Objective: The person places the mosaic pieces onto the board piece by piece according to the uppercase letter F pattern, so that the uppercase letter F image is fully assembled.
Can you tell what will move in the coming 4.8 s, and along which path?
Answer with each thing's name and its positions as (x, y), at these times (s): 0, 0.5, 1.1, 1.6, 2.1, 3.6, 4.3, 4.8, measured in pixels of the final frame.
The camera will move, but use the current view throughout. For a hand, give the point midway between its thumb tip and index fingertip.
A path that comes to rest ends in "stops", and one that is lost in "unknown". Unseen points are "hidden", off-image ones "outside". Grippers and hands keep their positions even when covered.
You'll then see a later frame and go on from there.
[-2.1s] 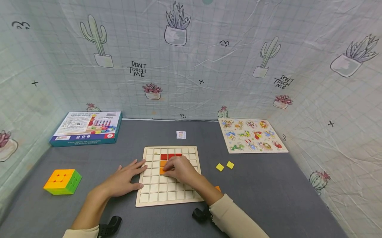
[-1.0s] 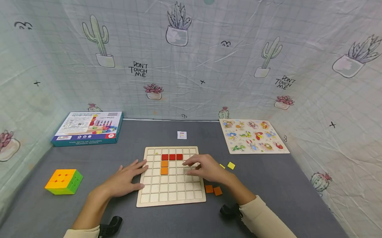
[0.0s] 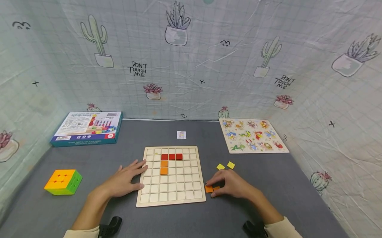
orange square mosaic tile: (209, 189) (209, 188) (207, 176) (198, 174) (178, 176) (163, 179) stops
right hand: (207, 191) (207, 190) (205, 178) (196, 176) (177, 177) (161, 181) (166, 179) (189, 178)

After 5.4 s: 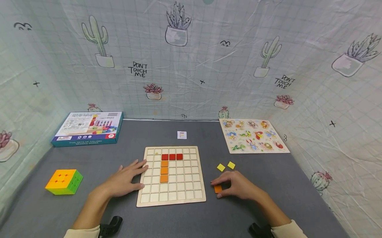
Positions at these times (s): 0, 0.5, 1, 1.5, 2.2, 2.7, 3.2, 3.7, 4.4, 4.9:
orange square mosaic tile: (218, 189) (219, 189) (219, 185) (206, 184) (188, 181) (166, 187) stops
right hand: (213, 191) (214, 191) (212, 187) (211, 188) (186, 183) (163, 189) (160, 190) stops

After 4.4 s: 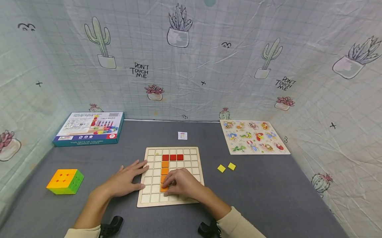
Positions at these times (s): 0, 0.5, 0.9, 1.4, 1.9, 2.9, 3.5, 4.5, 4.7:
yellow square mosaic tile: (221, 169) (221, 169) (221, 169) (221, 169) (221, 169) (220, 168) (213, 162) (179, 171) (175, 173)
right hand: (161, 192) (161, 192) (162, 192) (183, 181) (208, 174) (219, 170) (213, 164) (178, 172) (173, 173)

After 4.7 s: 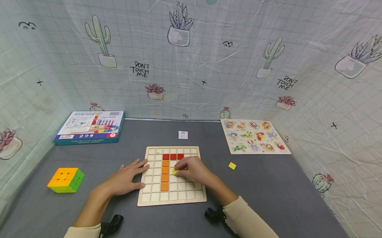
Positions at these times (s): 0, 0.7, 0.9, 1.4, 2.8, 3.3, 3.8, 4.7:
yellow square mosaic tile: (232, 166) (232, 166) (232, 166) (232, 166) (232, 166) (232, 166) (232, 166) (223, 161)
right hand: (174, 172) (171, 173) (171, 173) (171, 173) (183, 168) (219, 164) (230, 169) (222, 164)

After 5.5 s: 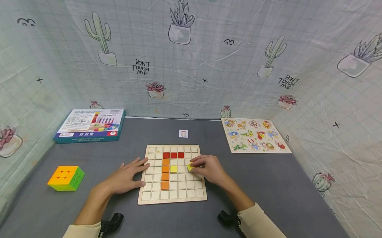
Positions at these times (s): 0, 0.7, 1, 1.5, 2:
yellow square mosaic tile: (190, 167) (180, 168) (180, 169) (180, 169) hidden
right hand: (189, 169) (179, 170) stops

